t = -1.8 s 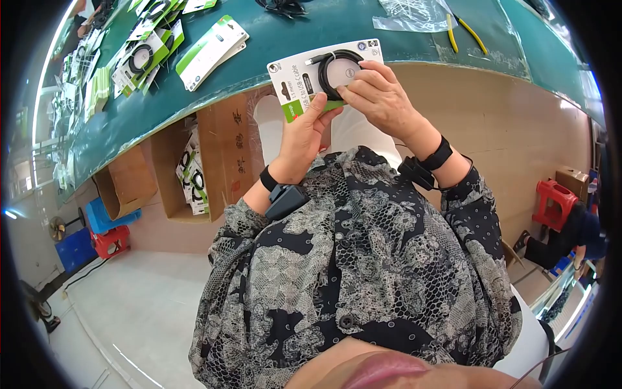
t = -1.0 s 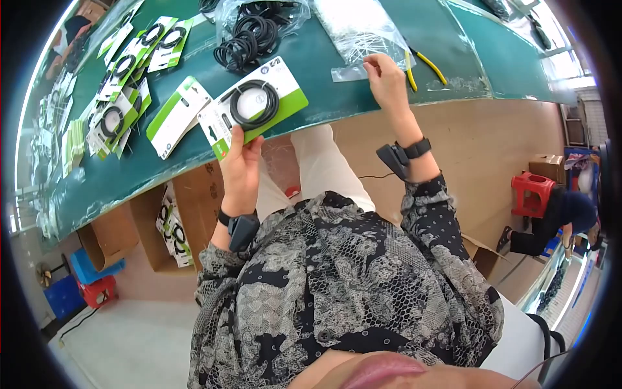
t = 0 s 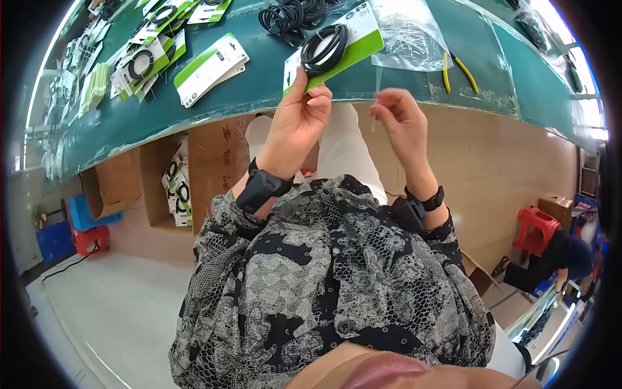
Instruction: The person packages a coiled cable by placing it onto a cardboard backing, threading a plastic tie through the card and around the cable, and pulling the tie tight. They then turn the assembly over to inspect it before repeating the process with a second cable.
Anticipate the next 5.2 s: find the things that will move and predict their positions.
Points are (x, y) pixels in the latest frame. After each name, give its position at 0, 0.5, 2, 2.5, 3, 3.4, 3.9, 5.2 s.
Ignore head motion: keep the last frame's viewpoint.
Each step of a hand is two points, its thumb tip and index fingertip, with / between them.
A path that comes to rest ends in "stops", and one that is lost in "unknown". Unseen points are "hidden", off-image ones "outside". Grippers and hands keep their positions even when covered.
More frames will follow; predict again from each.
green and white card with coiled black cable: (332, 49) (331, 51) (288, 40) (289, 38) (294, 39) (291, 39) (293, 39) (309, 55)
white plastic zip tie: (375, 105) (348, 90) (319, 81) (319, 83) (319, 83) (318, 82) hidden (322, 91)
left hand: (297, 68)/(309, 71) (292, 68)/(303, 77) (286, 75)/(293, 74) (286, 75)/(294, 75) (289, 76)/(296, 75) (288, 77)/(294, 76) (287, 79)/(294, 77) (291, 70)/(295, 58)
right hand: (378, 106)/(377, 103) (368, 99)/(366, 94) (353, 91)/(351, 83) (354, 93)/(351, 86) (352, 89)/(349, 83) (351, 88)/(348, 82) unknown

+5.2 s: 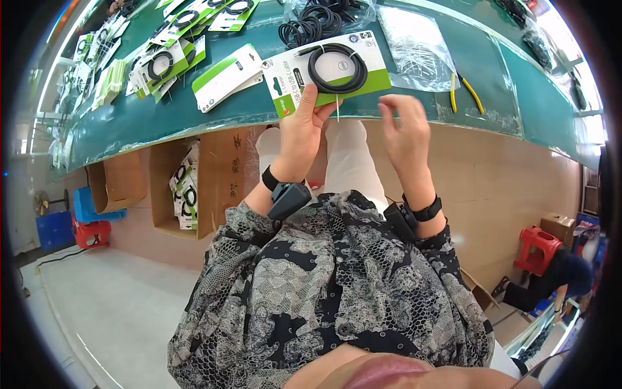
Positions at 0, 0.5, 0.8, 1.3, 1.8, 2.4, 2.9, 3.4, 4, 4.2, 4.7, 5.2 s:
green and white card with coiled black cable: (327, 72) (334, 89) (341, 94) (341, 98) (345, 100) (351, 113) (339, 99) (334, 99) (332, 100) (338, 101) (351, 145) (348, 143)
white plastic zip tie: (337, 107) (344, 135) (345, 144) (347, 145) (335, 148) (338, 158) (332, 140) (326, 140) (335, 134) (338, 136) hidden hidden
left hand: (309, 85)/(313, 74) (319, 103)/(322, 88) (326, 108)/(329, 92) (331, 122)/(326, 101) (340, 132)/(338, 111) (335, 128)/(337, 110) (325, 116)/(326, 104) (315, 116)/(323, 106) (315, 120)/(320, 107) (318, 121)/(325, 108) (336, 158)/(333, 132) (329, 148)/(326, 123)
right hand: (377, 108)/(376, 93) (361, 114)/(347, 100) (366, 128)/(349, 110) (373, 126)/(359, 112) (367, 138)/(358, 120) (372, 144)/(379, 92) (365, 146)/(362, 127) (354, 139)/(350, 133) (345, 142)/(345, 138) (344, 145)/(347, 142) (348, 153)/(347, 148) (348, 153)/(345, 146)

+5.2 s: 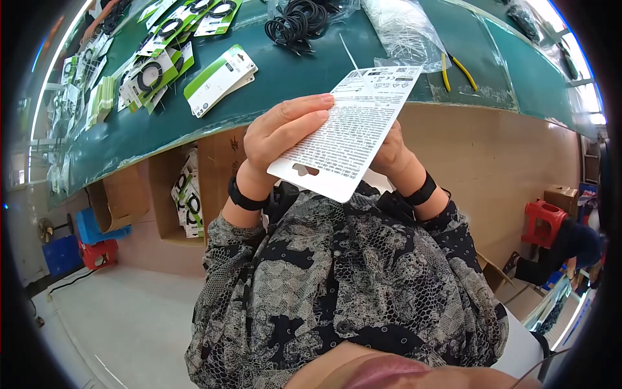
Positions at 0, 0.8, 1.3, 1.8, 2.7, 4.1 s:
green and white card with coiled black cable: (348, 129) (347, 141) (360, 152) (332, 130) (297, 79) (303, 89)
left hand: (330, 136)/(325, 111) (329, 147)/(320, 118) (334, 154)/(331, 130) (318, 145)/(311, 123) (285, 105)/(286, 87) (294, 111)/(291, 99)
right hand: (348, 140)/(346, 134) (350, 134)/(318, 117) (329, 167)/(317, 149) (346, 132)/(331, 128) (339, 105)/(338, 98) (332, 105)/(334, 103)

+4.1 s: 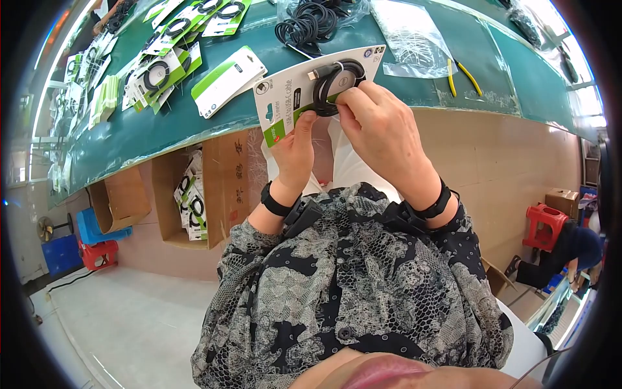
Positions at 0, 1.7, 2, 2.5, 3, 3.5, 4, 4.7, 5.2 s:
green and white card with coiled black cable: (319, 91) (308, 86) (307, 87) (306, 87) (307, 92) (309, 97) (302, 96) (338, 129) (339, 132)
white plastic zip tie: (330, 101) (327, 119) (325, 121) (324, 120) (323, 121) (320, 114) (318, 116) hidden hidden
right hand: (348, 107)/(351, 106) (342, 108)/(346, 109) (339, 111)/(345, 112) (340, 110)/(344, 111) (337, 112)/(343, 112) (335, 117)/(339, 116) (334, 115)/(338, 113) (333, 128)/(337, 106) (327, 126)/(333, 107)

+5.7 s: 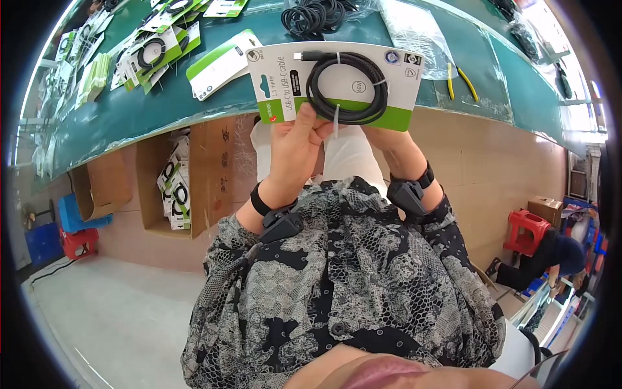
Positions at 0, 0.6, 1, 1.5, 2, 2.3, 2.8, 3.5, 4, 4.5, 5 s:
green and white card with coiled black cable: (335, 85) (337, 81) (341, 90) (337, 96) (330, 100) (321, 90) (339, 107) (325, 91) (322, 89) (312, 89) (314, 82)
white plastic zip tie: (336, 119) (346, 100) (344, 111) hidden hidden hidden hidden hidden hidden hidden hidden
left hand: (302, 104)/(317, 88) (314, 94)/(328, 86) (322, 107)/(328, 96) (328, 111)/(327, 96) (312, 95)/(317, 85) (318, 107)/(303, 89) (332, 117)/(322, 93) (330, 109)/(326, 94) (331, 108)/(329, 95) (320, 114)/(316, 97) (320, 105)/(315, 90)
right hand: (353, 95)/(354, 70) (347, 111)/(347, 92) (342, 103)/(346, 84) (375, 89)/(381, 64) (360, 100)/(360, 74) (350, 99)/(358, 70) (344, 104)/(328, 94) (343, 102)/(347, 83) (345, 126)/(348, 113) (352, 103)/(358, 96) (417, 51)/(419, 48)

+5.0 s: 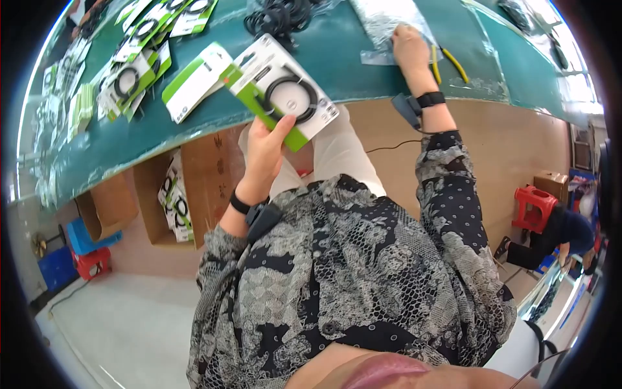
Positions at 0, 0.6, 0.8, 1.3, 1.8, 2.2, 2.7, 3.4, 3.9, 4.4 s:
green and white card with coiled black cable: (279, 91) (292, 77) (299, 75) (331, 76) (309, 74) (282, 74) (268, 75) (306, 73) (299, 59) (293, 60)
white plastic zip tie: hidden hidden hidden (359, 102) (339, 83) (330, 82) (323, 85) (327, 87) hidden hidden
white plastic zip tie: hidden (412, 51) (424, 69) (394, 120) (366, 78) (338, 99) (308, 114) (291, 115) (310, 109) (326, 105)
left hand: (288, 115)/(283, 98) (299, 97)/(297, 83) (301, 95)/(303, 81) (312, 86)/(331, 85) (301, 87)/(314, 85) (290, 91)/(298, 92) (282, 90)/(286, 98) (290, 96)/(311, 92) (306, 84)/(302, 67) (314, 109)/(301, 88)
right hand: (394, 36)/(397, 33) (414, 47)/(415, 47) (428, 51)/(427, 49) (386, 90)/(382, 83) (374, 99)/(371, 95) (360, 107)/(359, 102) (353, 110)/(349, 104) (345, 107)/(338, 102) (346, 94)/(348, 76) (346, 110)/(335, 101)

